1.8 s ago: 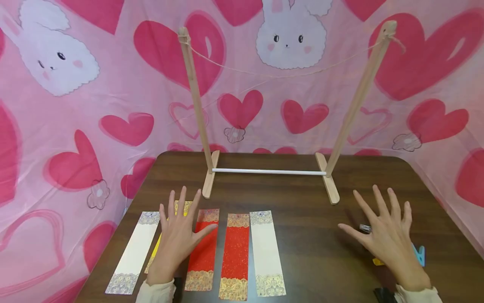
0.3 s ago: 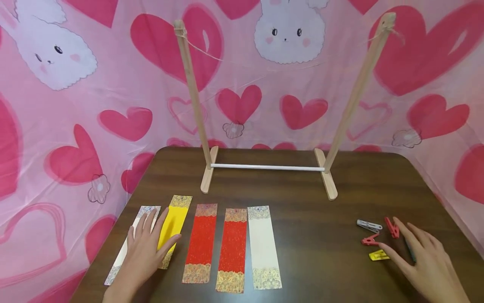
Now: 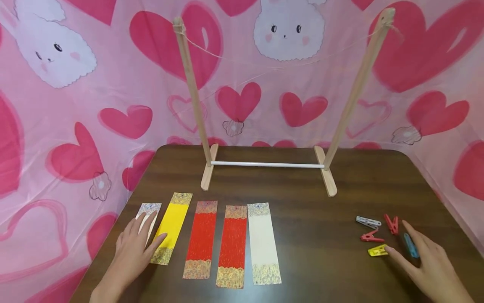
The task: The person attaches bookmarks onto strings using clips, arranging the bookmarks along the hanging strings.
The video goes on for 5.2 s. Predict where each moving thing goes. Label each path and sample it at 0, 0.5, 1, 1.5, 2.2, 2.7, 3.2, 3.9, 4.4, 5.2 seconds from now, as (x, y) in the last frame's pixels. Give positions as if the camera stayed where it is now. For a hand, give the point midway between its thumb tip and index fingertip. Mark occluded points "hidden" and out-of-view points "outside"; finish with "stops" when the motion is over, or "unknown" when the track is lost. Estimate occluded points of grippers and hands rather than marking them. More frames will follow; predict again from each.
white bookmark with patterned ends: (144, 226) (144, 226) (135, 242) (138, 253) (114, 262) (105, 252) (99, 243) (129, 203) (153, 176) (180, 135)
blue clothespin: (410, 246) (415, 248) (414, 250) (413, 252) (422, 241) (409, 226) (394, 214) (372, 189) (360, 162) (306, 102)
left hand: (158, 228) (139, 238) (135, 242) (136, 256) (122, 251) (128, 239) (136, 226) (148, 199) (161, 179) (182, 143)

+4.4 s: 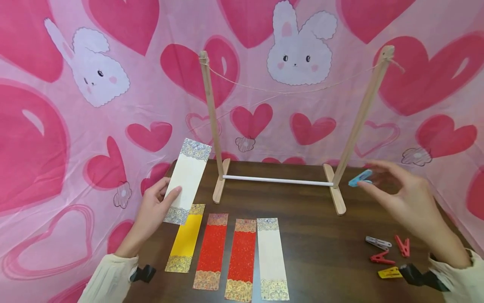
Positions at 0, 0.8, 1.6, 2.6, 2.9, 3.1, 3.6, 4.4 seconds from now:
white bookmark with patterned ends: (187, 181) (206, 149) (210, 120) (213, 119) (209, 117) (210, 120) (201, 126) (204, 125)
blue clothespin: (361, 178) (312, 123) (256, 78) (227, 76) (223, 74) (220, 80) (211, 86) (215, 89)
left hand: (179, 188) (199, 156) (204, 127) (206, 124) (203, 123) (202, 126) (194, 131) (197, 131)
right hand: (366, 177) (317, 123) (260, 68) (230, 61) (226, 60) (222, 67) (211, 71) (214, 76)

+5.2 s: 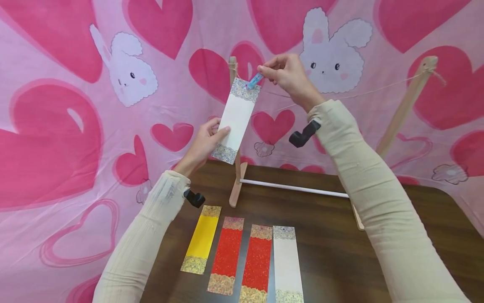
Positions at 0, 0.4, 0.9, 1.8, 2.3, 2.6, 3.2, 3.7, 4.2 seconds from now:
yellow bookmark: (202, 239) (202, 239) (202, 239) (202, 239) (202, 239) (202, 239) (205, 235) (211, 234) (212, 236)
left hand: (230, 126) (229, 128) (220, 141) (209, 185) (201, 207) (199, 217) (201, 232) (206, 243) (205, 246)
right hand: (258, 68) (260, 71) (300, 117) (372, 212) (404, 249) (422, 267) (423, 295) (424, 301) (431, 302)

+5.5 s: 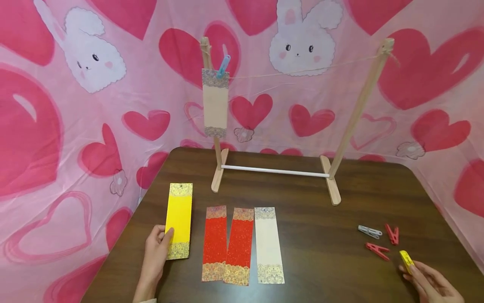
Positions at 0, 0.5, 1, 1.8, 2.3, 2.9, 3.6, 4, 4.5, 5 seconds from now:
yellow bookmark: (179, 221) (188, 206) (195, 192) (213, 168) (226, 148) (236, 138) (236, 129) (236, 128) (240, 133) (242, 132)
yellow clothespin: hidden (378, 235) (362, 202) (354, 160) (329, 125) (295, 95) (259, 66) (241, 65) (246, 89) (246, 91)
left hand: (171, 232) (178, 219) (185, 205) (203, 181) (214, 160) (226, 150) (228, 140) (229, 140) (232, 145) (235, 144)

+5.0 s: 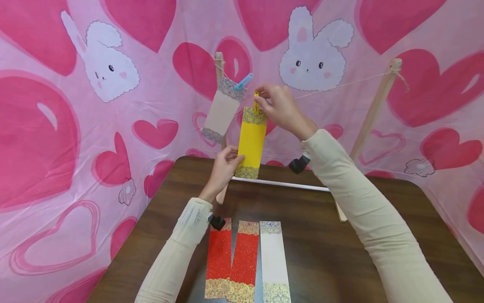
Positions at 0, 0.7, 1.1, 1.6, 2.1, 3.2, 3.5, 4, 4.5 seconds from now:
yellow bookmark: (252, 143) (256, 132) stops
red bookmark with gold ends: (219, 257) (219, 257) (219, 257) (219, 257) (219, 257) (220, 255) (221, 255) (227, 255) (225, 246)
left hand: (244, 155) (225, 176) (222, 193) (216, 210) (211, 224) (217, 226) (218, 229) (217, 231) (212, 224)
right hand: (254, 96) (298, 116) (324, 153) (347, 193) (375, 224) (407, 274) (403, 274) stops

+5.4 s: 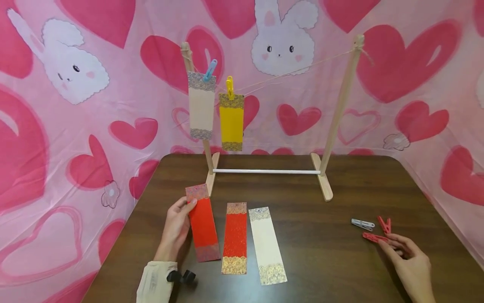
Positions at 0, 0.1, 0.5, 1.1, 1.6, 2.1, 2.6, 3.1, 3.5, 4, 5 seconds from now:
red bookmark with gold ends: (203, 223) (205, 224) (214, 227) (226, 213) (229, 204) (234, 191) (242, 175) (251, 154) (261, 142) (266, 131) (264, 133)
red clothespin: (374, 238) (376, 238) (376, 237) (370, 224) (368, 211) (355, 185) (346, 159) (327, 137) (319, 108) (301, 88) (268, 87)
left hand: (195, 201) (196, 202) (207, 204) (220, 194) (224, 185) (229, 172) (239, 156) (249, 135) (258, 122) (262, 110) (261, 112)
right hand: (387, 241) (388, 241) (389, 238) (384, 226) (379, 214) (368, 190) (356, 163) (337, 138) (328, 108) (308, 81) (267, 78)

